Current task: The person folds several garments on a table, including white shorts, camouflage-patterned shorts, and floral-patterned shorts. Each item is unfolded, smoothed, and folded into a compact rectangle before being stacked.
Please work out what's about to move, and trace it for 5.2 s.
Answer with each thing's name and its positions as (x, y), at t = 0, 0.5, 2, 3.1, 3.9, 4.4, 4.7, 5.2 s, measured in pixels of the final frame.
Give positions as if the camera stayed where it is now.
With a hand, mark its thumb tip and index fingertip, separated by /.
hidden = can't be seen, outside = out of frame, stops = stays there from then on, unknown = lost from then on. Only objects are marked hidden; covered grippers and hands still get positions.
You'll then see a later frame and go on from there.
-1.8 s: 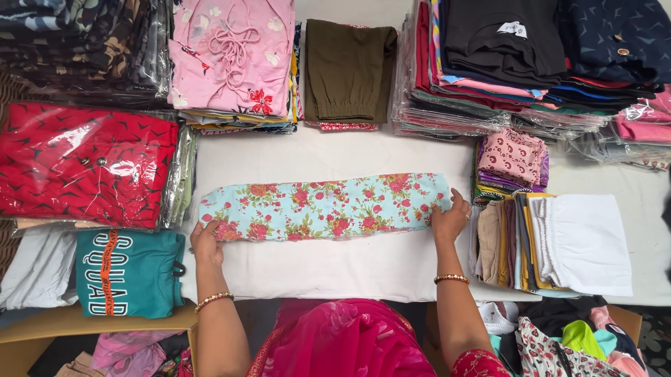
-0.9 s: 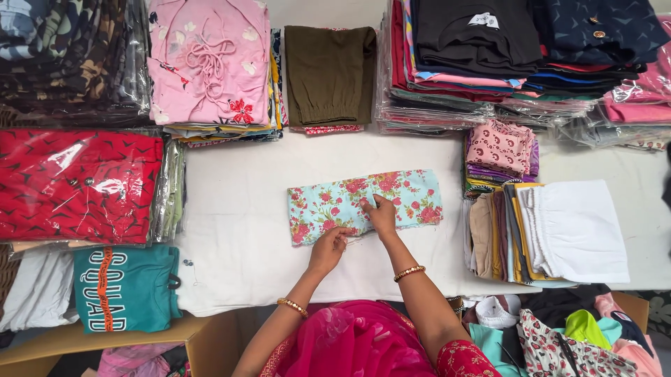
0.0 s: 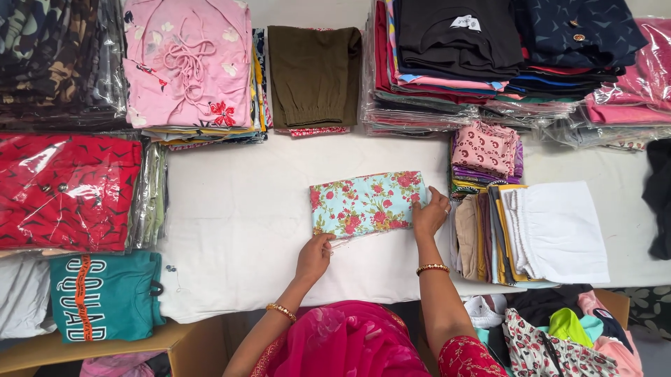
loose white thread: (340, 243) (332, 245) (351, 231) (341, 240) (347, 238) hidden hidden hidden
left hand: (324, 251)/(333, 238) (320, 256)/(325, 242) (356, 225)/(370, 204) (358, 223)/(364, 203) (358, 224)/(362, 204) stops
right hand: (416, 202)/(429, 190) (343, 252)/(339, 239) (352, 229)/(352, 230) (336, 252)/(341, 245) (342, 251)/(349, 243) (339, 238)/(338, 249) (382, 241)/(382, 248) (376, 236)/(383, 225)

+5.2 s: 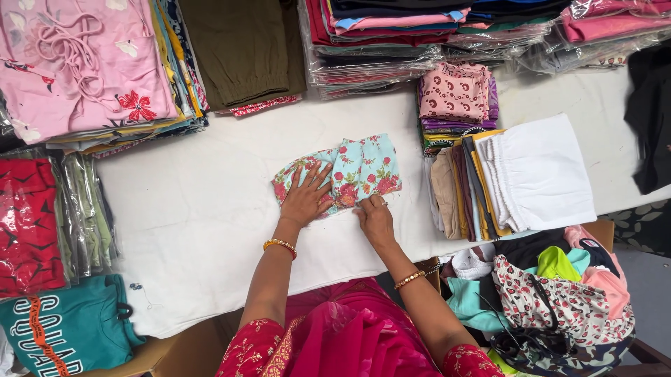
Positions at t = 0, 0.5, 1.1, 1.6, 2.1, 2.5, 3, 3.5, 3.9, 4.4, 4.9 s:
loose white thread: hidden hidden hidden hidden hidden hidden (363, 225) (364, 224) (360, 223) (385, 229) hidden
left hand: (334, 202)/(332, 181) (334, 202)/(334, 181) (333, 202)/(332, 181) (332, 202)/(330, 183) (331, 201)/(330, 182) (332, 200)/(329, 180) (326, 198)/(315, 195) stops
right hand: (356, 212)/(361, 200) (354, 213)/(355, 208) (360, 200)/(356, 203) (314, 231)/(316, 218) (317, 231)/(320, 231) (351, 217)/(353, 216) (382, 233)/(393, 224) (388, 208)/(389, 208) (384, 224)/(399, 205) (397, 232)/(396, 237) (366, 201)/(370, 201)

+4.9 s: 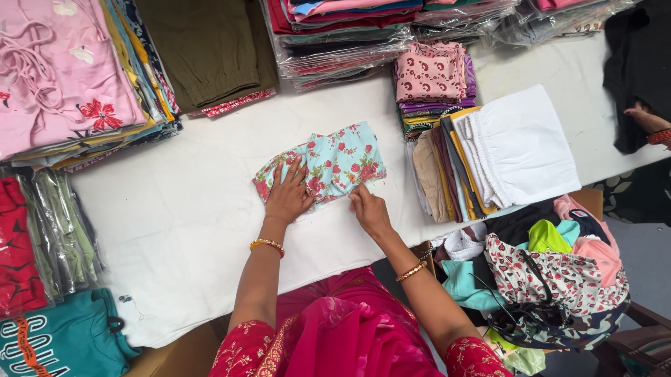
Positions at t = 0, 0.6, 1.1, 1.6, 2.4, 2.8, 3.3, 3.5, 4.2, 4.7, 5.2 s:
light blue floral garment: (321, 167) (320, 167) (321, 167) (321, 166) (318, 169) (319, 175) (319, 175) (319, 175) (316, 176) (317, 178) (310, 179)
loose white thread: hidden hidden hidden (408, 228) (410, 242) (411, 251) (285, 321) (244, 343) hidden hidden hidden
left hand: (312, 196)/(301, 191) (313, 195)/(303, 186) (312, 196)/(302, 189) (318, 197)/(315, 184) (360, 215)/(372, 179) (399, 258)/(401, 260) (288, 280)/(287, 287) (235, 349)/(228, 361) (237, 343)/(238, 333) (283, 206)/(276, 200) (261, 216)/(247, 190)
right hand: (351, 195)/(356, 195) (355, 198)/(346, 202) (388, 222)/(394, 222) (403, 230)/(409, 226) (416, 316)/(412, 315) (416, 249)/(417, 244) (351, 264)/(348, 251) (350, 246)/(347, 232) (352, 182)/(369, 166) (353, 181)/(352, 175) (370, 173)/(362, 152)

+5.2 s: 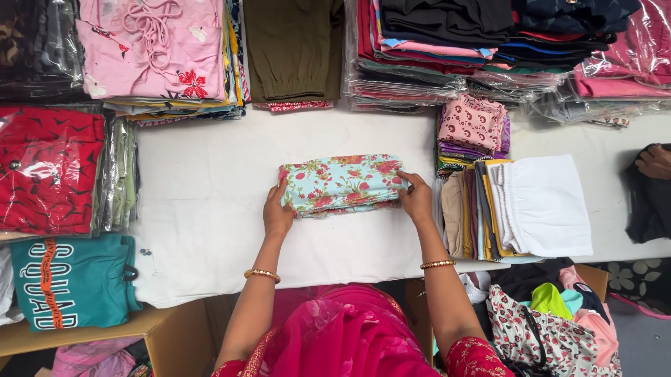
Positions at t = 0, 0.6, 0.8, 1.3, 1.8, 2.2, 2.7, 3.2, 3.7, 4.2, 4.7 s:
light blue floral garment: (342, 184) (342, 183) (342, 182) (341, 183) (341, 187) (344, 187) (339, 190) (340, 189) (340, 151) (334, 194) (332, 197)
left hand: (290, 206)/(285, 178) (296, 210)/(278, 187) (286, 210)/(274, 186) (290, 211)/(266, 185) (284, 213)/(268, 187) (309, 204)/(303, 181) (357, 202)/(369, 168) (293, 187)/(292, 173) (272, 152)/(273, 135) (275, 240)/(285, 219) (316, 196)/(320, 179)
right hand: (399, 192)/(398, 171) (384, 200)/(406, 176) (397, 196)/(409, 174) (383, 208)/(402, 180) (391, 209)/(399, 189) (394, 178)/(402, 175) (391, 190)/(394, 188) (390, 165)/(386, 149) (405, 153)/(406, 146) (397, 217)/(392, 210) (340, 200)/(336, 184)

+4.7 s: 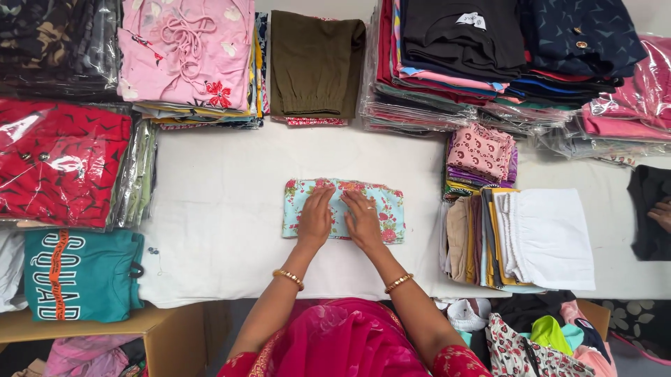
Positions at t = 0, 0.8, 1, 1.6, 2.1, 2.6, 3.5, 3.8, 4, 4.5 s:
light blue floral garment: (342, 210) (344, 207) (344, 207) (344, 207) (349, 206) (341, 208) (318, 207) stops
left hand: (326, 208)/(331, 192) (301, 215)/(291, 192) (300, 220)/(294, 200) (291, 229)/(279, 206) (304, 209)/(298, 197) (292, 226)/(281, 204) (301, 215)/(297, 195) (290, 217)/(285, 197) (297, 199)/(294, 187) (288, 183)/(286, 186)
right hand: (349, 214)/(347, 198) (386, 206)/(403, 186) (369, 202)/(385, 181) (402, 221)/(419, 202) (396, 216)/(405, 211) (397, 221)/(403, 216) (319, 232)/(321, 215) (314, 239)/(316, 218) (318, 221)/(314, 204) (304, 225)/(309, 192)

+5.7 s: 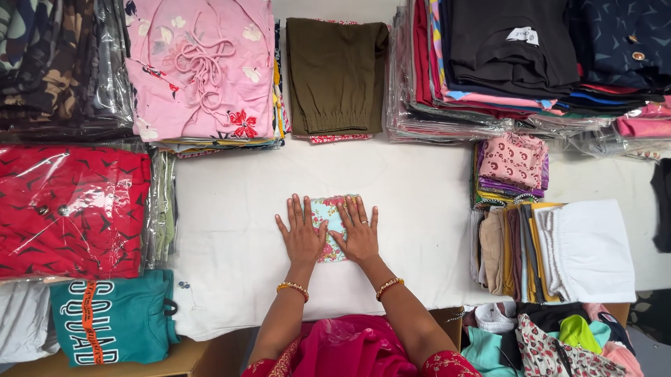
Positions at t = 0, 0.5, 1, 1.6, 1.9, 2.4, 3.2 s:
light blue floral garment: (331, 226) (333, 229) (347, 234) (604, 163) (537, 162) (521, 163) (514, 176)
left hand: (326, 220)/(306, 197) (317, 254)/(306, 229) (328, 248)/(330, 221) (560, 194)/(580, 151) (511, 174)/(518, 151) (497, 172)/(492, 143) (498, 199)/(509, 157)
right hand: (330, 231)/(340, 202) (353, 250)/(368, 225) (368, 243)/(376, 217) (626, 194)/(626, 171) (562, 179)/(557, 167) (534, 170)/(541, 144) (532, 199)/(514, 155)

